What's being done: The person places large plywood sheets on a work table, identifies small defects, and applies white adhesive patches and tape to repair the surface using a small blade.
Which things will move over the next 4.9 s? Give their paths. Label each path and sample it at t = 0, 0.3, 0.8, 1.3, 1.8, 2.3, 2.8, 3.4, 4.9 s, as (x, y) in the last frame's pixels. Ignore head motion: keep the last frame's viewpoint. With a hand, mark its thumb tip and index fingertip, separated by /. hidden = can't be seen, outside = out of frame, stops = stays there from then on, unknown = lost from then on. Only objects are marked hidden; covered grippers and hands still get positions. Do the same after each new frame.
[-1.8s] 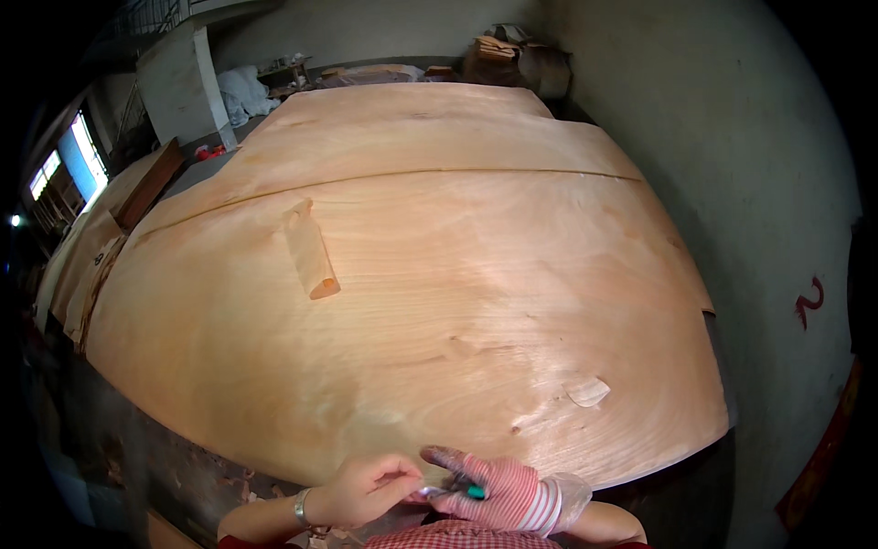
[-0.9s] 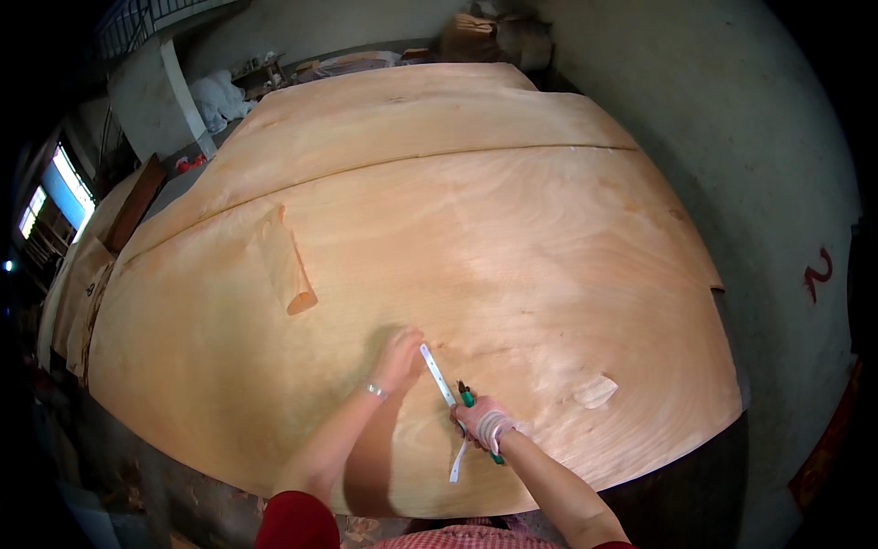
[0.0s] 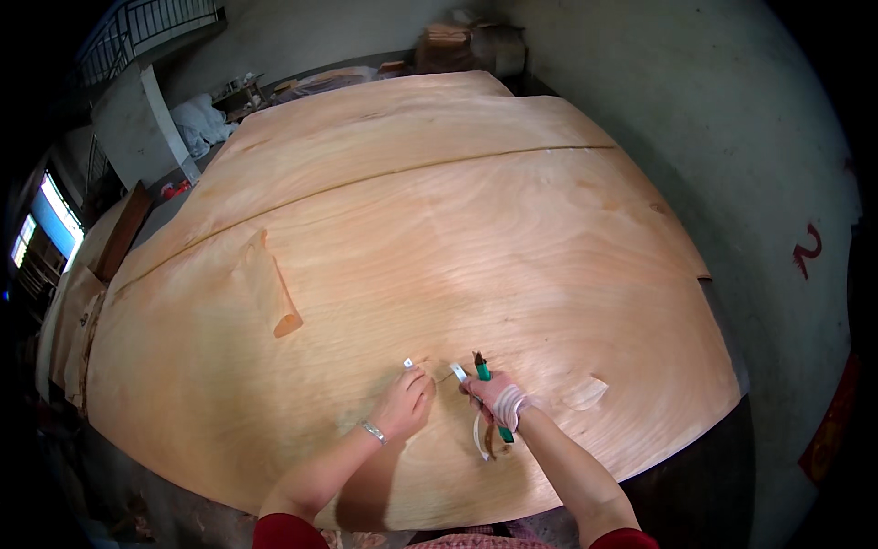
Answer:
green utility knife: (484, 375) (479, 379) (480, 394) (630, 407) (613, 400) (632, 388) (581, 392) (594, 422) hidden
large wood veneer sheet: (412, 302) (412, 302) (412, 302) (412, 302) (412, 302) (412, 302) (412, 302) (412, 302) (344, 336)
white tape strip: (471, 398) (464, 389) (465, 395) (609, 403) (600, 403) (615, 386) (569, 393) (580, 424) hidden
left hand: (426, 392)/(428, 382) (431, 396)/(433, 383) (445, 401)/(452, 377) (537, 417)/(544, 396) (587, 410)/(595, 393) (583, 421)/(590, 399) (561, 399)/(558, 379) (570, 433)/(574, 414) (307, 511)/(319, 510)
right hand: (465, 381)/(466, 393) (460, 389)/(467, 398) (469, 405)/(476, 415) (611, 410)/(609, 417) (600, 406)/(598, 414) (626, 396)/(624, 403) (575, 400)/(580, 405) (583, 431)/(586, 438) (633, 472)/(624, 471)

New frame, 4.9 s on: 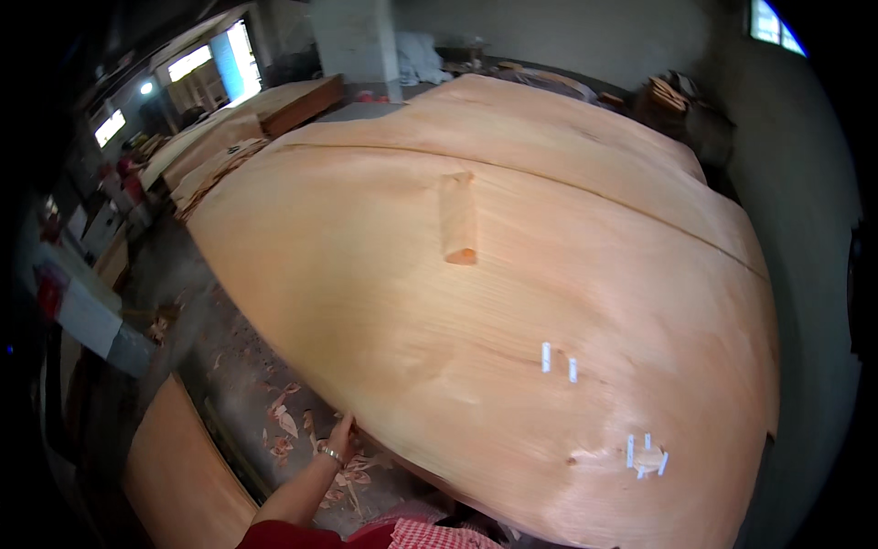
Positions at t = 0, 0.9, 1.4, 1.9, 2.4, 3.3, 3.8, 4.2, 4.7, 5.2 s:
green utility knife: hidden hidden hidden hidden (519, 359) (420, 327) (304, 299) (300, 273) (323, 207) (351, 233)
large wood veneer sheet: (501, 295) (488, 282) (441, 294) (384, 298) (388, 252) (367, 245) (351, 273) stops
rectangular veneer scrap: (458, 218) (458, 218) (458, 218) (458, 218) (458, 218) (388, 264) (296, 229) (304, 243) (307, 237) (314, 250)
left hand: (351, 412)/(360, 419) (349, 385)/(351, 384) (317, 428)/(324, 424) (159, 419)/(179, 412) (296, 281)/(301, 258) (296, 262)/(302, 237) (281, 230)/(287, 219) (296, 248)/(304, 260) (293, 243)/(299, 241) (297, 235)/(304, 233)
right hand: outside (634, 528)/(627, 530) outside (538, 520)/(553, 519) (505, 347)/(521, 353) (406, 326)/(416, 331) (312, 286)/(310, 296) (309, 259)/(308, 265) (316, 209)/(320, 202) (347, 236)/(352, 238)

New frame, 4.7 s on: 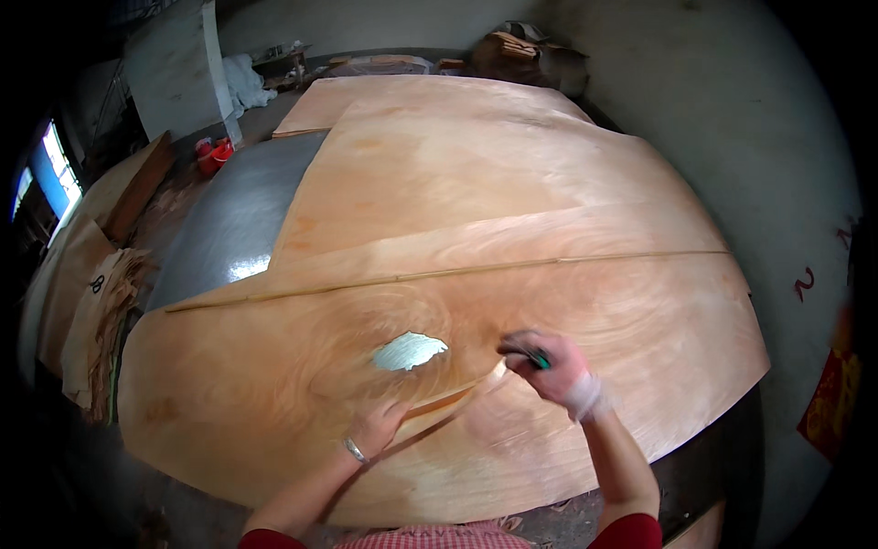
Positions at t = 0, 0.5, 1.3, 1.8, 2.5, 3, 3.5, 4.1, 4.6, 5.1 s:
green utility knife: (535, 358) (480, 352) (430, 314) (367, 357) (432, 349) (478, 341) (379, 336) (423, 330) (461, 321) (451, 419)
rectangular veneer scrap: (450, 397) (425, 396) (420, 349) (428, 347) (421, 344) (424, 345) (418, 348) (419, 346) (421, 345) (428, 405)
left hand: (402, 414)/(408, 404) (386, 396)/(383, 386) (354, 370)/(351, 357) (357, 368)/(354, 351) (377, 359)/(364, 334) (414, 375)/(397, 349) (418, 375)/(398, 347) (417, 375)/(398, 349) (413, 376)/(394, 348) (411, 369)/(395, 347)
right hand: (514, 365)/(506, 351) (485, 359)/(485, 357) (432, 327)/(438, 320) (367, 365)/(375, 365) (393, 405)/(403, 398) (480, 353)/(475, 349) (391, 337)/(388, 332) (435, 334)/(437, 329) (461, 335)/(462, 323) (444, 430)/(448, 418)

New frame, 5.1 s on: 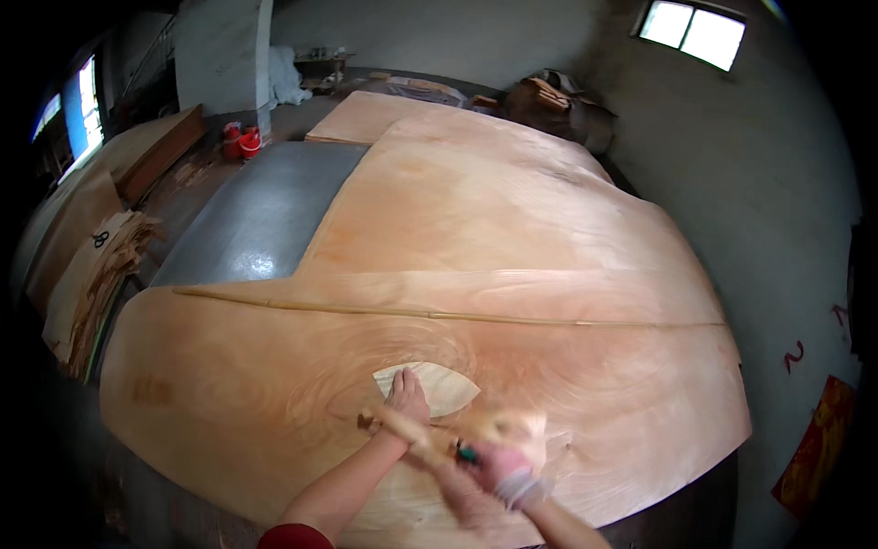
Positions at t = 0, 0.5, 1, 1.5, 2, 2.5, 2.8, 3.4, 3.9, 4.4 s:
green utility knife: (468, 454) (689, 497) hidden hidden (776, 511) outside outside (451, 520) (422, 428) (419, 428)
rectangular veneer scrap: (460, 439) (379, 469) hidden hidden hidden hidden hidden hidden hidden hidden
white tape strip: hidden hidden hidden (845, 364) (735, 541) (722, 516) (627, 542) (412, 498) (393, 397) (397, 409)
left hand: (425, 401)/(412, 377) (445, 400)/(436, 372) outside outside outside (738, 530)/(727, 539) (663, 529)/(668, 503) (394, 477)/(399, 479) (380, 367)/(376, 366) (382, 395)/(387, 382)
right hand: (461, 464)/(463, 453) (430, 534)/(431, 520) unknown

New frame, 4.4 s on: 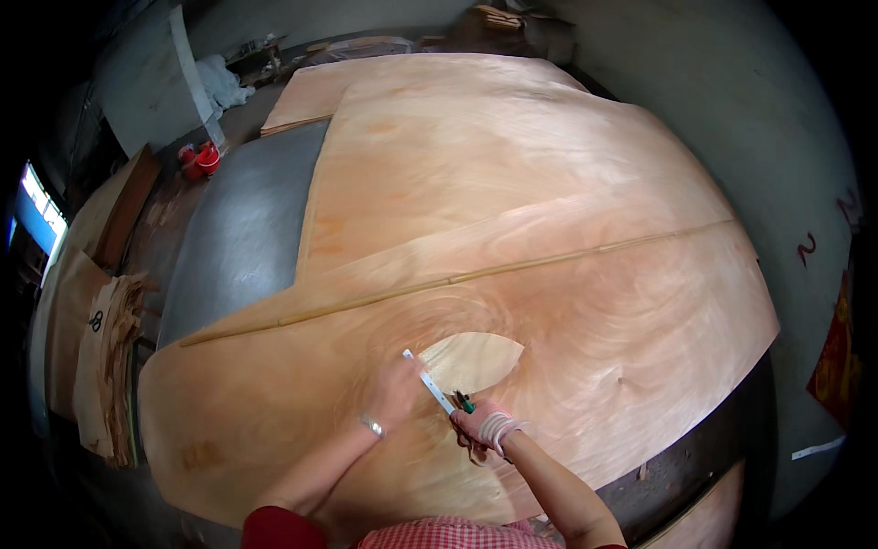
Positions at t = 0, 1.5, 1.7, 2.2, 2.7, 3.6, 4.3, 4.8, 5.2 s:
green utility knife: (466, 405) (524, 343) (522, 355) (527, 414) (566, 419) (480, 333) (528, 352) (491, 503) (350, 506)
white tape strip: (439, 394) (523, 382) (516, 356) (511, 406) (501, 435) (463, 335) (515, 347) (466, 498) (326, 499)
left hand: (418, 383)/(419, 367) (511, 376)/(515, 344) (514, 380)/(518, 346) (514, 415)/(515, 417) (496, 438)/(495, 442) (460, 382)/(459, 352) (470, 363)/(472, 336) (330, 509)/(317, 483) (306, 509)/(298, 485)
right hand: (454, 417)/(461, 430) (516, 353)/(520, 367) (523, 359)/(529, 357) (513, 422)/(513, 391) (536, 425)/(531, 407) (468, 347)/(475, 357) (518, 365)/(525, 363) (473, 508)/(475, 512) (334, 509)/(339, 516)

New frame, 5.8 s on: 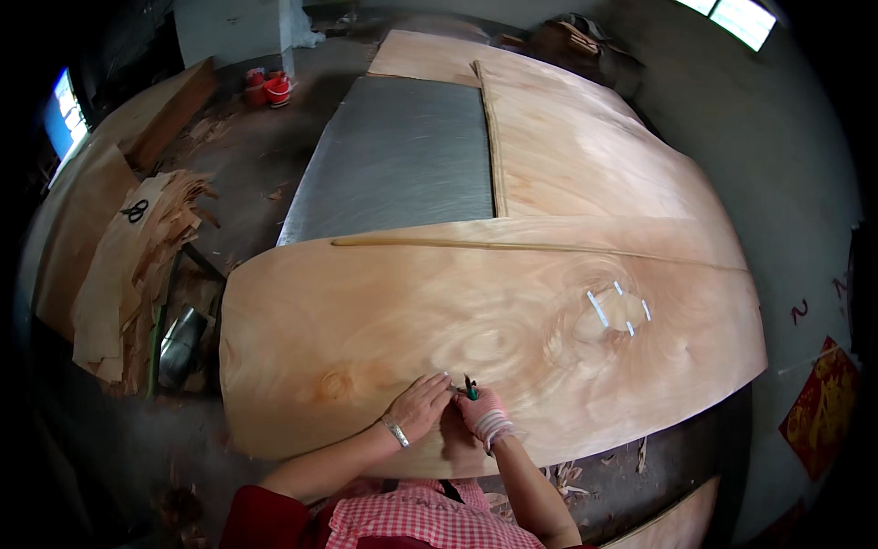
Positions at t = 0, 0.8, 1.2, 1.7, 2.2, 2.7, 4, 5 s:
green utility knife: (472, 393) (459, 412) (422, 398) (467, 398) (510, 371) (496, 369) (280, 499) (236, 463)
large wood veneer sheet: (528, 336) (528, 336) (528, 336) (528, 336) (528, 336) (528, 336) (528, 336) (483, 403)
long bamboo stick: (562, 247) (562, 247) (562, 247) (562, 247) (562, 247) (562, 247) (527, 421) (289, 458)
white tape strip: (454, 388) (430, 408) (402, 399) hidden hidden hidden hidden hidden
left hand: (439, 405)/(448, 390) (397, 448)/(402, 423) (390, 425)/(395, 404) (394, 420)/(398, 404) (380, 425)/(387, 408) (379, 423)/(386, 405) (232, 347)/(231, 345) (313, 502)/(315, 500)
right hand: (453, 394)/(455, 398) (439, 415)/(439, 420) (405, 404)/(412, 410) (453, 401)/(460, 403) (494, 376)/(515, 390) (489, 366)/(498, 376) (296, 489)/(294, 482) (234, 454)/(254, 468)

